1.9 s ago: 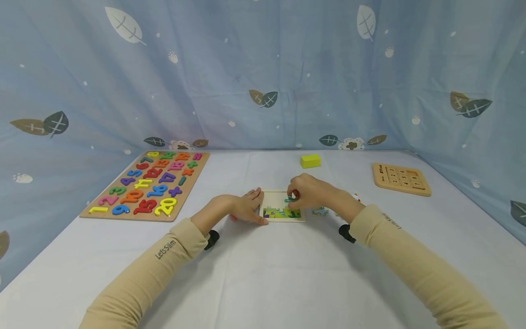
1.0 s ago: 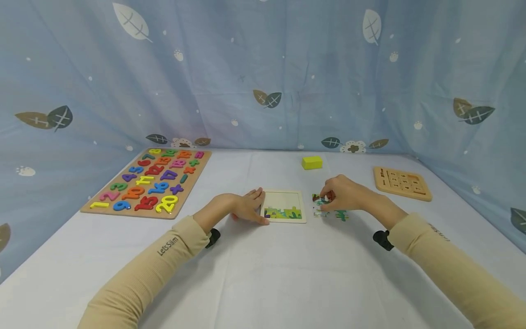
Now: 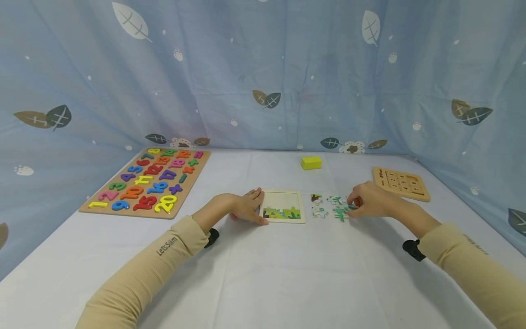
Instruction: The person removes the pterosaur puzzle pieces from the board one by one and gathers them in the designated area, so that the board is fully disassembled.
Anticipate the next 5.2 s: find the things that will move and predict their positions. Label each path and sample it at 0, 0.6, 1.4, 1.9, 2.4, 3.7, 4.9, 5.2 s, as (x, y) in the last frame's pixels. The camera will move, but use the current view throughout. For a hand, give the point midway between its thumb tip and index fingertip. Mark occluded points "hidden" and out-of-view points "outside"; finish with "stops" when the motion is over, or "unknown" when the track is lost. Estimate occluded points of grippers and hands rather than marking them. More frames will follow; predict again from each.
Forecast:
teal and green jigsaw piece: (352, 207) (356, 212) (356, 213) (354, 212) (360, 216) stops
right hand: (347, 213) (353, 217) (353, 219) (350, 216) (339, 210) (289, 205) (267, 217) (267, 216)

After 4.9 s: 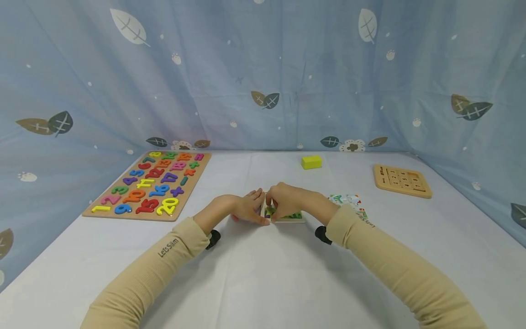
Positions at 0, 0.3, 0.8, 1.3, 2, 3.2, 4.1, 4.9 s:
green and dark blue jigsaw corner piece: (270, 213) (270, 212) (270, 211) (274, 208) (301, 214) (322, 224) stops
right hand: (268, 217) (268, 216) (267, 216) (271, 213) (299, 220) (319, 230) (280, 215) (276, 219)

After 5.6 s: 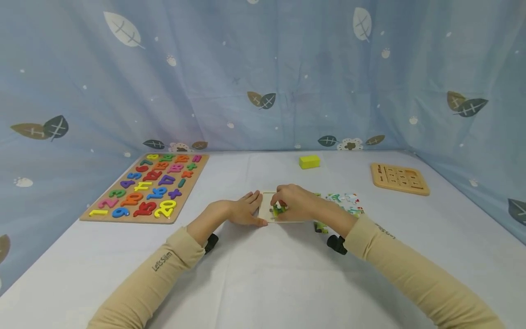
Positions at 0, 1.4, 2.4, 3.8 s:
lime and light blue jigsaw edge piece: (279, 209) (327, 217) (338, 228) (340, 230)
right hand: (272, 216) (322, 225) (330, 228) (287, 217)

